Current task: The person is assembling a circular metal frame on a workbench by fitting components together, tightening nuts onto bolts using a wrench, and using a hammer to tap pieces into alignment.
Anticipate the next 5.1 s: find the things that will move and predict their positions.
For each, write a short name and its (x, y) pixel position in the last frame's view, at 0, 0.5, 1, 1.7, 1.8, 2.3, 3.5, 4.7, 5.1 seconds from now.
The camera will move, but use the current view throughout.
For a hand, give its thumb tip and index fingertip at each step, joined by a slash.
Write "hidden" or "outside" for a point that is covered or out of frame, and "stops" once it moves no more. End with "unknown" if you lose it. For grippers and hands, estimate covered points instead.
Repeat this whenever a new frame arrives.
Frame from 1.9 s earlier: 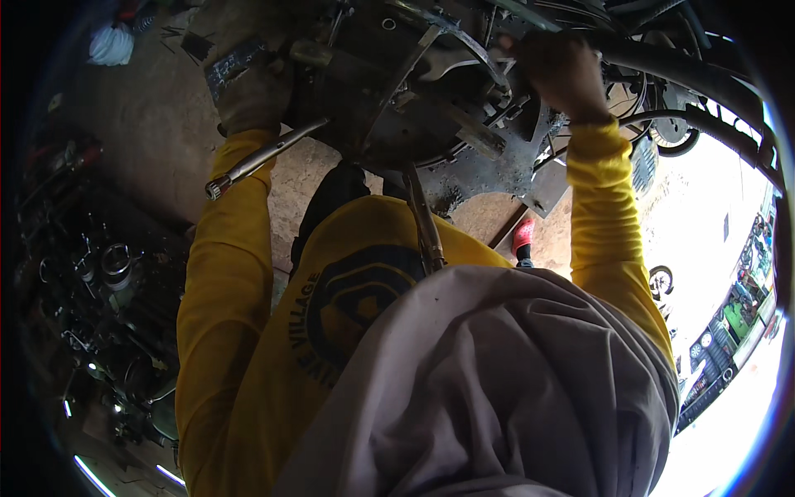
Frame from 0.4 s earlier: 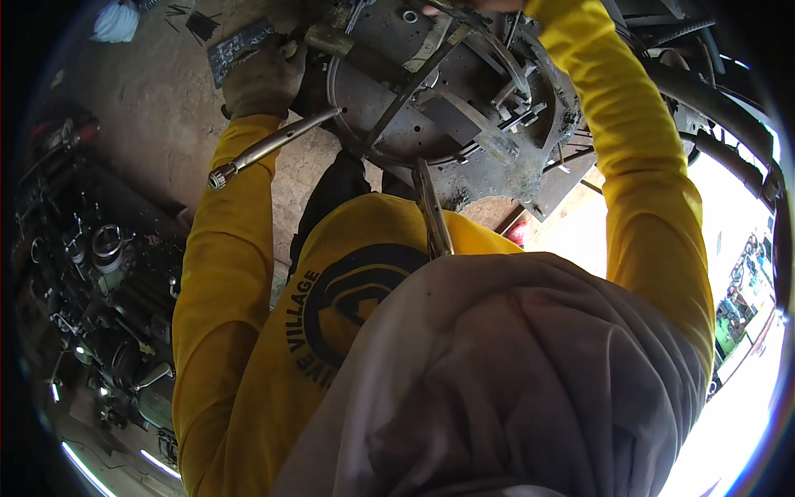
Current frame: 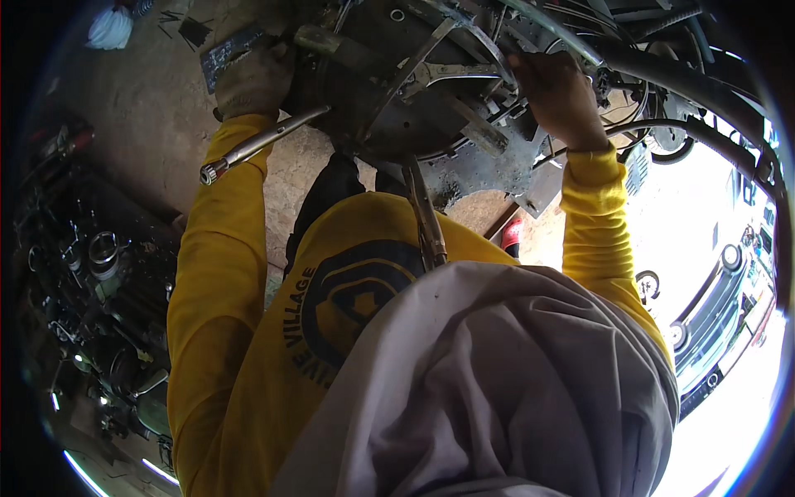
silver open-end wrench: (466, 72) (448, 43) (424, 38) (455, 50) (456, 48) (433, 31) (449, 45) stops
hammer with shiny metal handle: (549, 25) hidden hidden hidden hidden hidden (628, 81) (443, 224) (440, 227)
left hand: (298, 41)/(274, 41) (295, 44)/(272, 43) (285, 48)/(277, 44) (301, 40)/(278, 40) (301, 40)/(277, 41) (297, 36)/(276, 42) (301, 48)/(295, 40) (283, 47)/(299, 33) (269, 58)/(290, 31)
right hand: (507, 62)/(510, 64) (498, 16)/(514, 14) outside (497, 26)/(502, 25) (497, 27)/(502, 26) (491, 3)/outside (611, 84)/(618, 81) (418, 235)/(438, 228) (416, 238)/(440, 227)

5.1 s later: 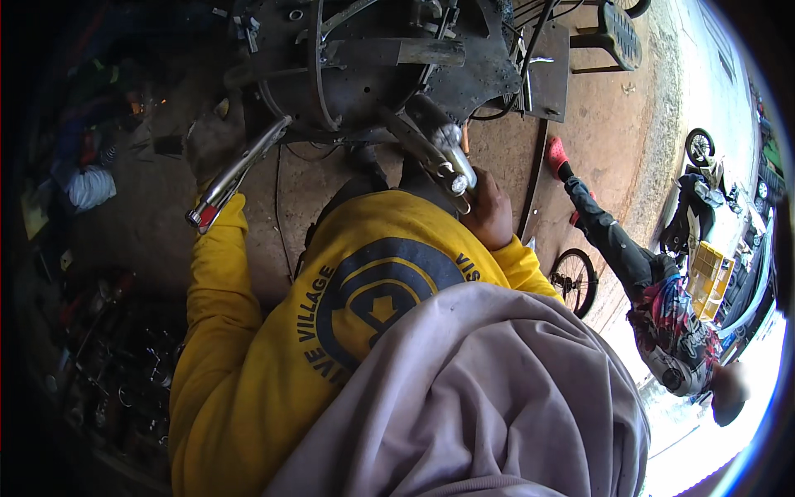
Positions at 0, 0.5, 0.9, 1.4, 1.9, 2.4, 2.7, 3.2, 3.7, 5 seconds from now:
hammer with shiny metal handle: (457, 162) (471, 159) (475, 146) (445, 147) (442, 163) (425, 155) (411, 149) (469, 124) (491, 89) (539, 48)
left hand: (228, 120)/(230, 89) (237, 121)/(236, 85) (229, 112)/(236, 88) (224, 106)/(229, 87) (219, 101)/(225, 75) (218, 107)/(227, 78) (221, 103)/(228, 73) (218, 110)/(223, 76) (260, 57)/(250, 53) (260, 66)/(258, 58)
right hand: (450, 192)/(467, 169) (457, 186)/(470, 170) (463, 184)/(472, 177) (446, 182)/(458, 179) (436, 195)/(441, 186) (425, 191)/(430, 188) (414, 187)/(425, 187) (462, 165)/(463, 172) (486, 134)/(494, 151) (545, 90)/(527, 114)

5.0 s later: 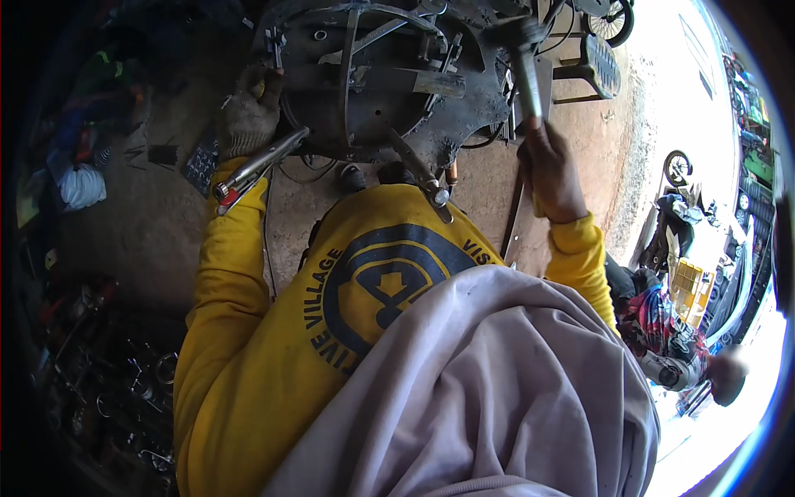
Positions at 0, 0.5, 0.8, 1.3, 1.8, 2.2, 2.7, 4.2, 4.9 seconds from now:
hammer with shiny metal handle: (528, 81) (487, 117) (488, 110) (469, 119) (511, 19) outside outside outside outside
left hand: (279, 80)/(276, 73) (275, 80)/(276, 72) (274, 82)/(273, 72) (268, 81)/(257, 70) (267, 84)/(257, 69) (260, 89)/(250, 75) (248, 86)/(235, 72) (255, 78)/(249, 79) (263, 92)/(241, 92)
right hand: (532, 116)/(516, 138) (497, 150)/(501, 158) (492, 149)/(494, 158) (477, 160)/(484, 167) (509, 11)/(509, 16) outside outside (404, 20)/(374, 6) outside

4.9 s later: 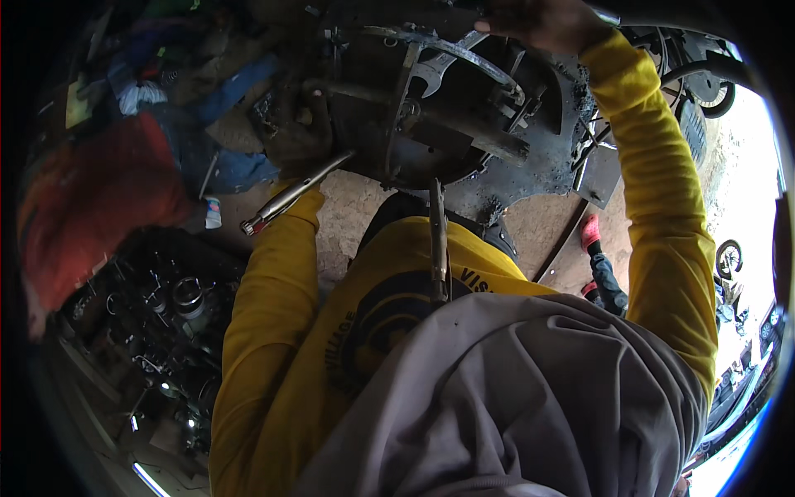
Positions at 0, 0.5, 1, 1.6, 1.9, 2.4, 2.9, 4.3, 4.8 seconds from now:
silver open-end wrench: (453, 52) (414, 65) (463, 90) (419, 62) (409, 62) (454, 76) (442, 60) (462, 83) (438, 55)
right hand: (491, 23)/(500, 16) (422, 21)/outside (502, 68)/(517, 69) (437, 2)/outside (407, 9)/outside (487, 45)/(501, 45) (468, 22)/(495, 3) (502, 50)/(528, 58) (454, 12)/outside

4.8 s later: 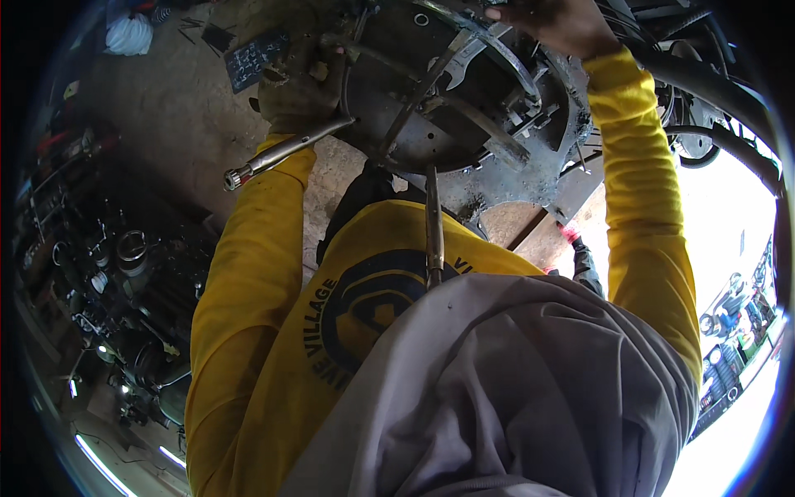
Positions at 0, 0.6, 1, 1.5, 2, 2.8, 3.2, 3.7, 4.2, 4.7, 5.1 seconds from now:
silver open-end wrench: (472, 47) (436, 48) (477, 73) (474, 48) (432, 43) (442, 51) (446, 58) (475, 66) (479, 71) (477, 49) (445, 45)
left hand: (343, 55)/(317, 35) (336, 58)/(330, 38) (336, 54)/(312, 38) (344, 55)/(326, 41) (333, 57)/(333, 40) (350, 64)/(338, 39) (336, 61)/(334, 31) (345, 62)/(320, 37) (337, 58)/(325, 39) (332, 57)/(324, 40) (327, 58)/(331, 38)
right hand: (495, 13)/(524, 5) outside (506, 40)/(524, 42) (500, 14)/(525, 3) outside (496, 12)/(499, 9) (484, 26)/outside (515, 51)/(526, 24) (520, 57)/(534, 63) (512, 25)/(536, 13) (465, 2)/outside

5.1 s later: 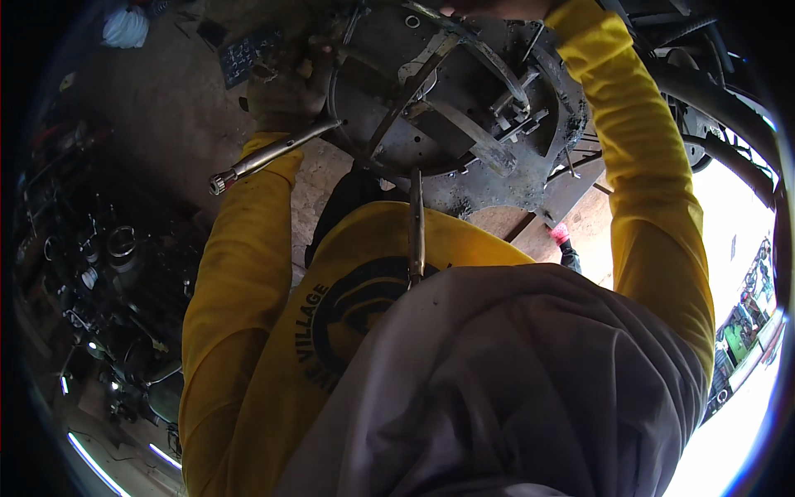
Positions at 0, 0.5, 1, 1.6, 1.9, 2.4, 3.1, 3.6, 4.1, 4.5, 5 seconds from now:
silver open-end wrench: (435, 47) (426, 47) (441, 62) (453, 58) (489, 15) (479, 25) stops
dark metal pipe tool: hidden hidden hidden hidden hidden hidden hidden hidden hidden (712, 139) (403, 51)
left hand: (317, 58)/(321, 38) (327, 57)/(330, 42) (324, 59)/(329, 37) (324, 56)/(321, 44) (330, 56)/(321, 34) (330, 51)/(315, 31) (349, 65)/(333, 36) (362, 64)/(344, 23) (367, 67)/(355, 26) (346, 56)/(354, 29) (324, 60)/(345, 26)
right hand: (458, 5)/outside outside (479, 13)/(487, 4) (473, 10)/(505, 15) outside (543, 10)/(559, 4) outside outside (671, 18)/(633, 1) (705, 94)/(673, 40) (383, 28)/(403, 24)

